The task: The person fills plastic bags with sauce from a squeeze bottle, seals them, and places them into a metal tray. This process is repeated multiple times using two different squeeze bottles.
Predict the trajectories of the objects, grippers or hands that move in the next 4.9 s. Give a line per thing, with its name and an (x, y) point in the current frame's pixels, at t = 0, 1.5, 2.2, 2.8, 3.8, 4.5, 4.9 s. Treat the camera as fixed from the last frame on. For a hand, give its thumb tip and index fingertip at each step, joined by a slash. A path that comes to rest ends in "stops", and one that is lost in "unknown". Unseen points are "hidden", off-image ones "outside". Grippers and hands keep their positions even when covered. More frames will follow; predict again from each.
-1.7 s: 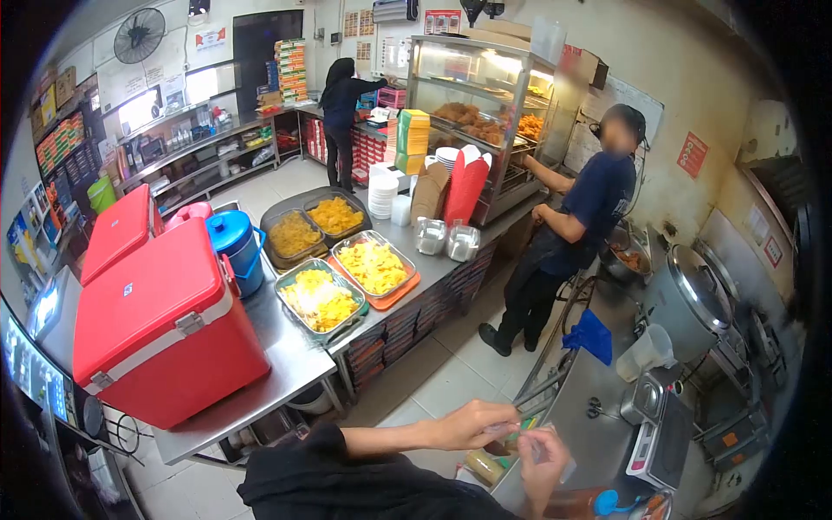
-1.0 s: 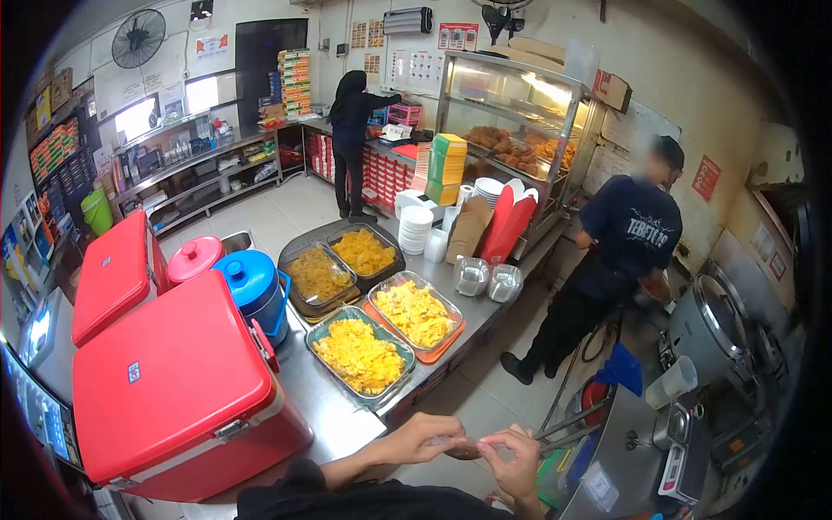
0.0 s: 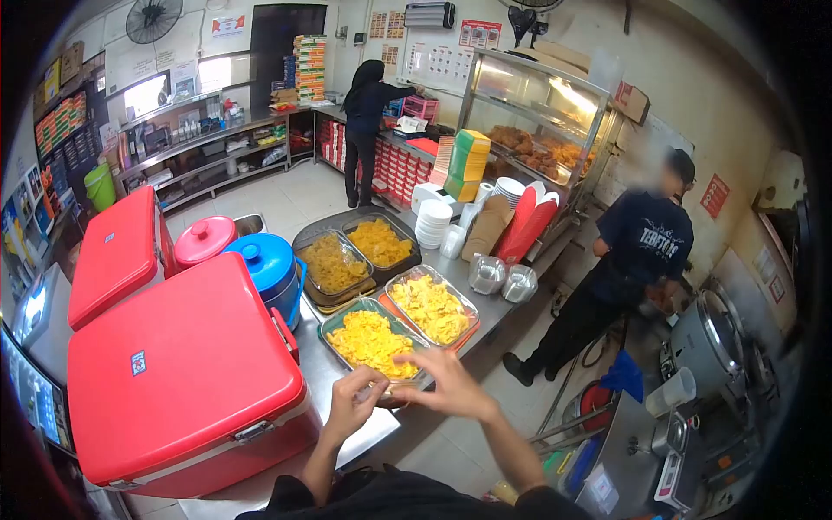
small clear zip bag: (391, 394) outside hidden hidden hidden hidden hidden
small clear zip bag: hidden hidden hidden (462, 447) (465, 429) (431, 423) (427, 426)
bunch of empty clear zip bags: hidden (493, 504) (466, 507) (453, 459) (431, 442) hidden hidden
left hand: (385, 384)/(383, 383) (519, 500)/(519, 499) (487, 503)/(487, 507) (468, 430)/(478, 427) (453, 434)/(446, 443) (436, 424)/(432, 434) (425, 427)/(424, 427)
right hand: (401, 389)/(401, 358) outside outside (482, 440)/(488, 437) (468, 421)/(472, 419) (434, 430)/(439, 428) (427, 429)/(435, 432)

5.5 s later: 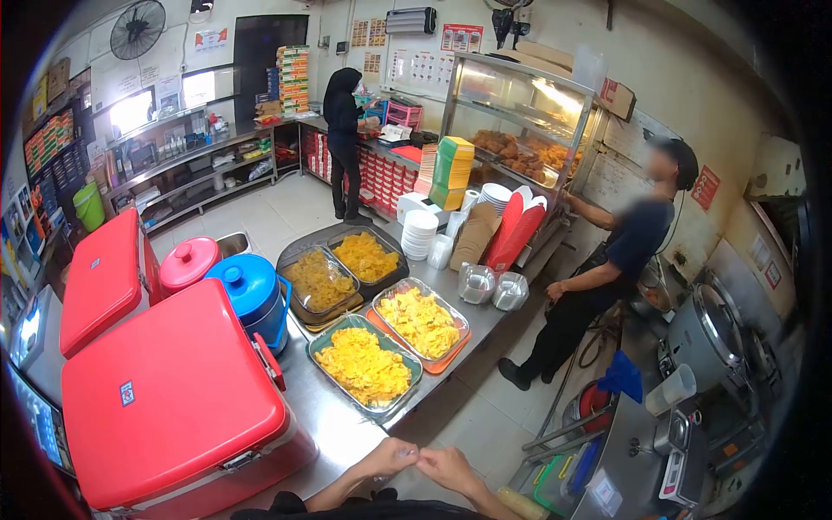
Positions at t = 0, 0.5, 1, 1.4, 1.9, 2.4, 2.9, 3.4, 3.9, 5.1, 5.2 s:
sauce squeeze bottle with blue cap: outside outside outside outside outside (706, 506) (678, 510) outside stops
small clear zip bag: (417, 455) (413, 424) (452, 449) (492, 456) (617, 506) (666, 506) (663, 496) (642, 483) (648, 481) (663, 485) (660, 498)
left hand: (417, 455)/(415, 457) (424, 433)/(415, 435) (454, 456)/(467, 434) (495, 472)/(505, 446) outside/(626, 503) outside/(672, 504) (660, 508)/(669, 497) (647, 491)/(651, 479) (658, 470)/(654, 469) (662, 482)/(662, 479) (659, 493)/(659, 491)
right hand: (416, 462)/(425, 461) (424, 435)/(429, 425) (452, 443)/(450, 441) (570, 503)/(582, 505) outside (706, 511)/(718, 496) (687, 509)/(701, 495) (659, 512)/(679, 515) (653, 486)/(652, 485) (666, 486)/(669, 487) (662, 505)/(666, 506)

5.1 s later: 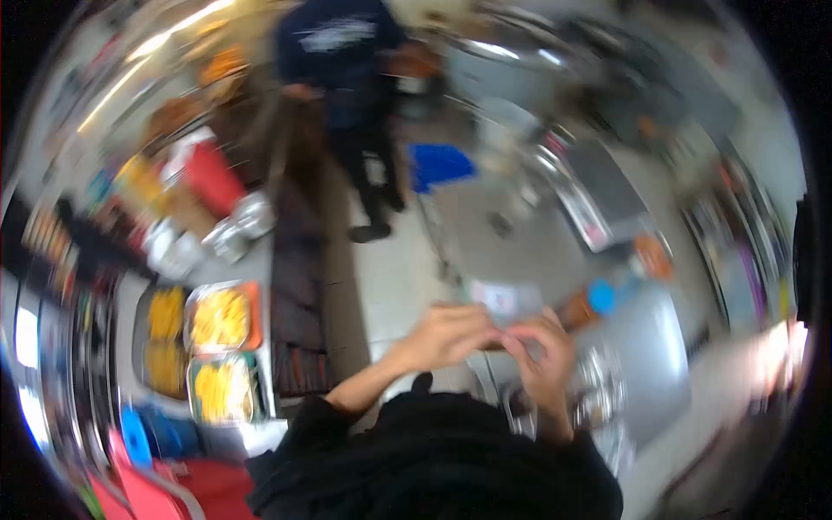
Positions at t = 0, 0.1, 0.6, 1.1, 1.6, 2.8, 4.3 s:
sauce squeeze bottle with blue cap: (584, 305) (584, 305) (584, 305) (584, 305) (584, 305) (580, 310) (579, 322)
small clear zip bag: (498, 341) (517, 351) (575, 420) hidden hidden hidden hidden
small clear zip bag: hidden hidden hidden (557, 325) (516, 302) (496, 315) (527, 333)
bunch of empty clear zip bags: hidden hidden (485, 416) (531, 334) (485, 315) hidden hidden
left hand: (493, 338)/(490, 333) (510, 345)/(507, 343) (509, 406)/(509, 404) (548, 313)/(549, 309) (514, 311)/(508, 321) (510, 331)/(511, 304) (531, 340)/(540, 316)
right hand: (507, 338)/(516, 336) (536, 355)/(545, 352) (582, 423)/(585, 421) (566, 328)/(571, 323) (532, 312)/(539, 306) (566, 317)/(610, 316) (563, 332)/(603, 316)

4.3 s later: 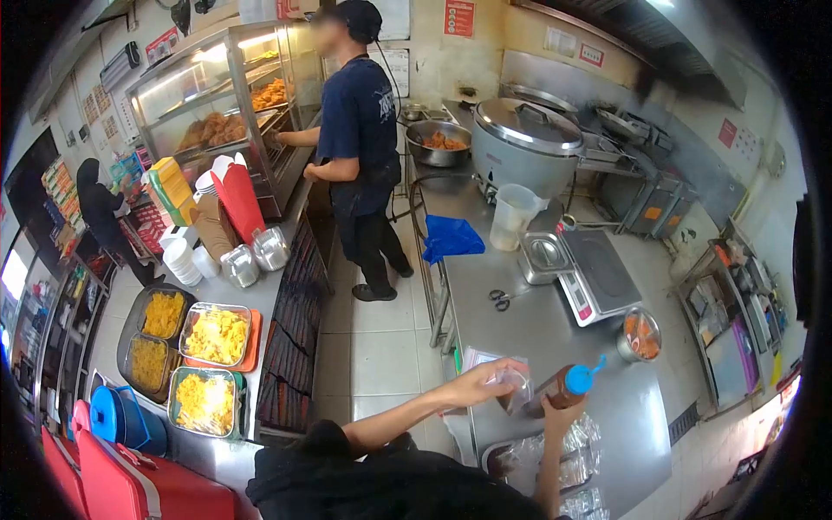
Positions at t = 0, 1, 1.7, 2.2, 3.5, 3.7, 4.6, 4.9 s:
small clear zip bag: (512, 387) (523, 409) (522, 414) (511, 411) (384, 364) (382, 363) (364, 374) (358, 371)
left hand: (515, 392)/(525, 373) (521, 401)/(519, 396) (524, 409)/(522, 404) (516, 414)/(504, 406) (387, 358)/(390, 358) (379, 353)/(383, 355) (358, 365)/(363, 364) (357, 363)/(360, 363)
right hand: (546, 397)/(585, 384) (535, 409)/(540, 407) (531, 413)/(535, 408) (515, 407)/(520, 406) (386, 357)/(392, 354) (388, 362)/(396, 360) (369, 360)/(379, 367) (360, 366)/(367, 367)

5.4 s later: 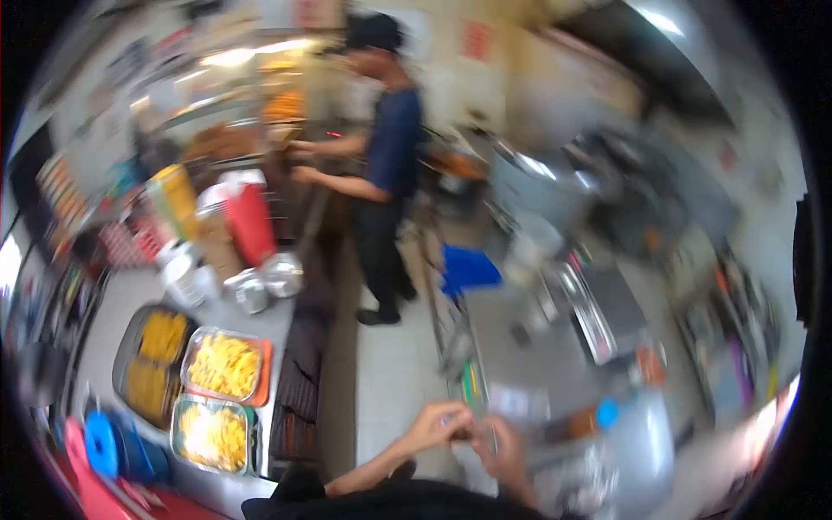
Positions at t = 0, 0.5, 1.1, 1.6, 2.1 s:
small clear zip bag: (465, 430) (566, 502) hidden hidden hidden
small clear zip bag: hidden hidden (506, 413) (463, 406) (488, 414)
bunch of empty clear zip bags: hidden (472, 412) (490, 430) (432, 420) (466, 421)
left hand: (469, 419)/(466, 423) (490, 402)/(494, 390) (500, 408)/(505, 391) (442, 402)/(440, 407) (480, 426)/(480, 428)
right hand: (472, 439)/(476, 431) (575, 500)/(570, 499) (520, 411)/(520, 403) (482, 398)/(485, 394) (490, 408)/(498, 403)

